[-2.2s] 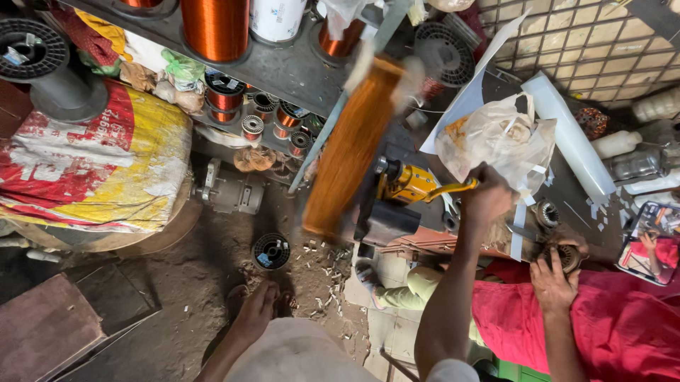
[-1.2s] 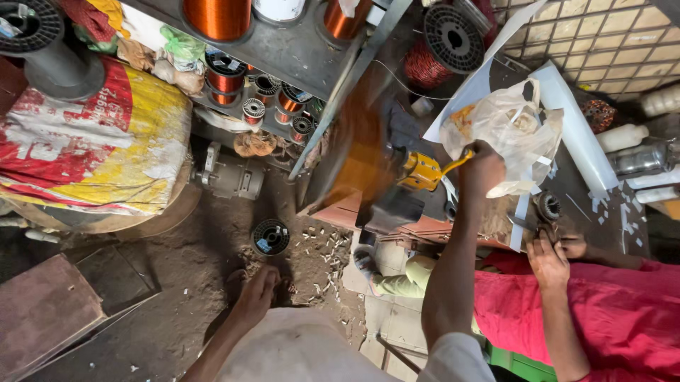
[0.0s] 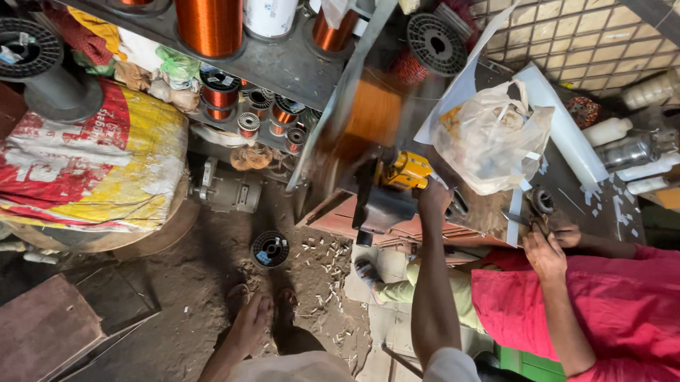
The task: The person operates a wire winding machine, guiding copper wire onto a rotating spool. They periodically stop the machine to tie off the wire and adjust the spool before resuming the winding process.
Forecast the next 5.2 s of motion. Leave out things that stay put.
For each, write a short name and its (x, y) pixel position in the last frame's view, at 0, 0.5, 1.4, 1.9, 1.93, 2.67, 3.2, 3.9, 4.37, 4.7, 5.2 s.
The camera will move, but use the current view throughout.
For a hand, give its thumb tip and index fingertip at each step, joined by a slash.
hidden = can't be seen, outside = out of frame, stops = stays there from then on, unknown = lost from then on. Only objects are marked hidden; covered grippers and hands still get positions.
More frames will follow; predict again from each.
winding former with copper coil: (361, 129) (355, 149) (340, 160) (350, 129) (354, 125) (356, 132) (345, 144) (347, 146) (343, 159) (351, 133) (359, 154)
yellow crank handle: (427, 183) (443, 195) (443, 201) (421, 184) (421, 182) (427, 167) (438, 208) (420, 203) (450, 177) (427, 182) (439, 199)
right hand: (417, 183)/(424, 182) (460, 186)/(459, 192) (460, 190)/(459, 201) (418, 182)/(420, 185) (417, 190)/(419, 193) (430, 164)/(432, 162) (447, 206)/(449, 213) (420, 217)/(420, 216) (461, 162)/(460, 162) (419, 183)/(424, 181) (463, 182)/(460, 195)

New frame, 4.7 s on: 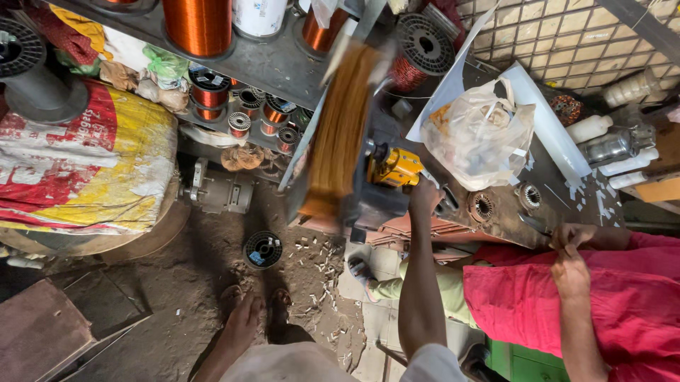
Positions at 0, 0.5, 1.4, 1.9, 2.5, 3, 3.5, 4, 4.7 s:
winding former with copper coil: (342, 129) (350, 150) (334, 137) (340, 155) (333, 159) (341, 128) (354, 153) (343, 130) (342, 137)
yellow crank handle: (419, 178) (431, 194) (427, 201) (409, 174) (434, 188) (408, 190) (439, 182) (410, 191) (419, 165)
left hand: (259, 301)/(262, 301) (260, 301)/(262, 301) (260, 296)/(263, 298) (257, 298)/(260, 300) (258, 296)/(261, 295) (257, 296)/(260, 295) (259, 294)/(260, 296) (258, 295)/(260, 297) (260, 286)/(261, 288)
right hand: (410, 179)/(415, 178) (454, 178)/(451, 190) (444, 195)/(444, 208) (406, 167)/(413, 167) (454, 170)/(449, 178) (407, 202)/(404, 199) (453, 164)/(451, 168) (556, 250)/(553, 244) (565, 262)/(560, 251)

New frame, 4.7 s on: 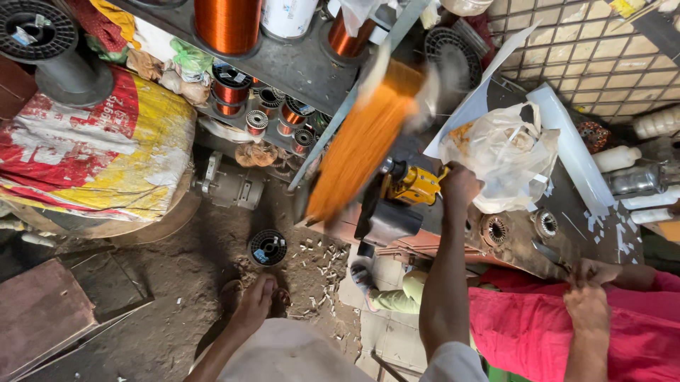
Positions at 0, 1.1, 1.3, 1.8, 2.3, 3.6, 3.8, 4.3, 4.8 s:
winding former with copper coil: (365, 138) (356, 155) (358, 149) (378, 138) (359, 152) (366, 177) (357, 157) (360, 139) (357, 152)
yellow crank handle: (442, 174) (451, 177) (438, 179) (426, 221) (456, 198) (458, 197) (452, 185) (429, 206) (457, 204)
right hand: (587, 288)/(583, 276) (574, 291)/(570, 279) (574, 289)/(568, 277) (562, 276)/(553, 268) (572, 291)/(565, 279) (576, 286)/(568, 273) (577, 285)/(573, 276) (574, 280)/(566, 267) (574, 282)/(568, 274)

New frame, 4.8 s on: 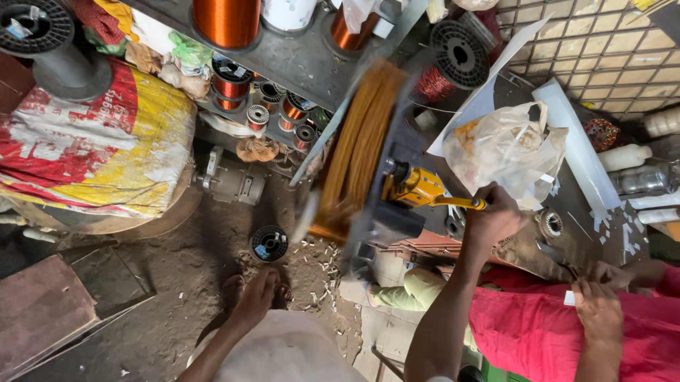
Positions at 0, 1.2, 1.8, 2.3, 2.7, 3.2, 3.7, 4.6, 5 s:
winding former with copper coil: (359, 149) (375, 131) (368, 141) (356, 162) (373, 171) (362, 145) (382, 132) (382, 158) (394, 135)
yellow crank handle: (460, 203) (441, 225) (461, 195) (455, 184) (443, 184) (441, 190) (435, 205) (434, 211) (433, 214)
left hand: (274, 275)/(274, 277) (276, 273)/(278, 273) (276, 273)/(276, 276) (279, 266)/(281, 266) (282, 258)/(284, 263) (281, 260)/(285, 260) (283, 260)/(286, 261) (286, 256)/(288, 256) (279, 270)/(281, 270)
right hand: (577, 285)/(571, 276) (455, 234)/(454, 238) (480, 180)/(482, 189) (461, 170)/(469, 178) (446, 172)/(448, 171) (439, 184)/(441, 182) (421, 204)/(433, 197) (424, 210)/(433, 197) (369, 257)/(372, 247)

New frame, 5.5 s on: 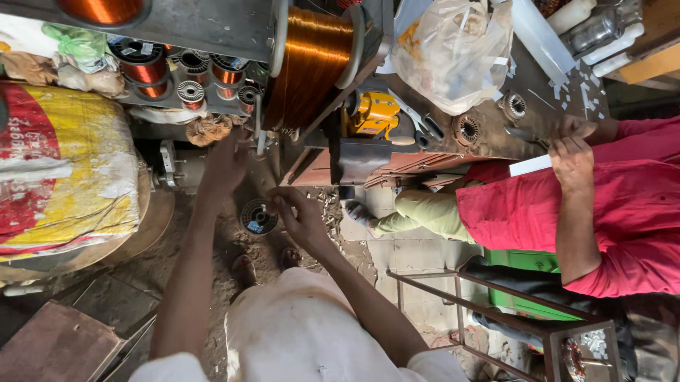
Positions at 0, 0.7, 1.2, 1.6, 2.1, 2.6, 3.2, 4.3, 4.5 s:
winding former with copper coil: (310, 66) (283, 90) (285, 92) (288, 92) (288, 94) (296, 109) (300, 111) (282, 84) (279, 95)
left hand: (245, 145)/(243, 135) (258, 154)/(260, 152) (273, 163)/(265, 161) (274, 161)/(265, 158) (289, 160)/(276, 152) (286, 159)/(279, 155) (289, 162)/(282, 151) (275, 168)/(274, 158) (275, 166)/(268, 154)
right hand: (277, 197)/(271, 191) (257, 228)/(253, 223) (284, 240)/(286, 222) (294, 181)/(293, 164) (295, 198)/(290, 175) (330, 179)/(327, 168) (301, 172)/(291, 153) (288, 159)/(272, 140) (293, 153)/(271, 135)

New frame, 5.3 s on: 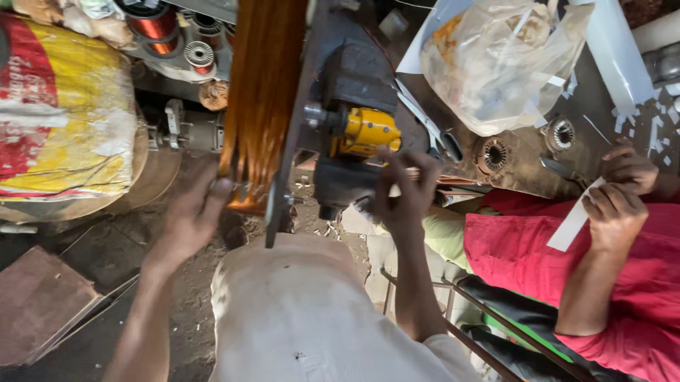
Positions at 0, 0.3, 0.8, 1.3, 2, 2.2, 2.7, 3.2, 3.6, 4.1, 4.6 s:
winding former with copper coil: (266, 93) (264, 94) (278, 113) (282, 84) (299, 95) (294, 94) (276, 91) (279, 88) stops
short piece of tie wire: hidden hidden hidden (424, 7) (353, 151) (305, 162) (279, 155) (272, 160) (269, 165) (264, 150) (264, 147)
left hand: (224, 180)/(234, 175) (225, 178)/(229, 174) (239, 197)/(240, 193) (264, 191)/(259, 182) (274, 198)/(263, 193) (275, 191)/(266, 182) (268, 189)/(257, 178) (270, 189)/(260, 177) (277, 195)/(264, 183) (262, 171)/(260, 144) (243, 164)/(241, 152)
right hand: (388, 174)/(384, 150) (426, 127)/(425, 120) (415, 28)/(414, 10) (438, 29)/(435, 35) (356, 171)/(343, 157) (312, 162)/(308, 154) (290, 143)/(280, 133) (282, 158)/(274, 148) (282, 160)/(274, 149) (273, 151)/(265, 140) (285, 147)/(283, 135)

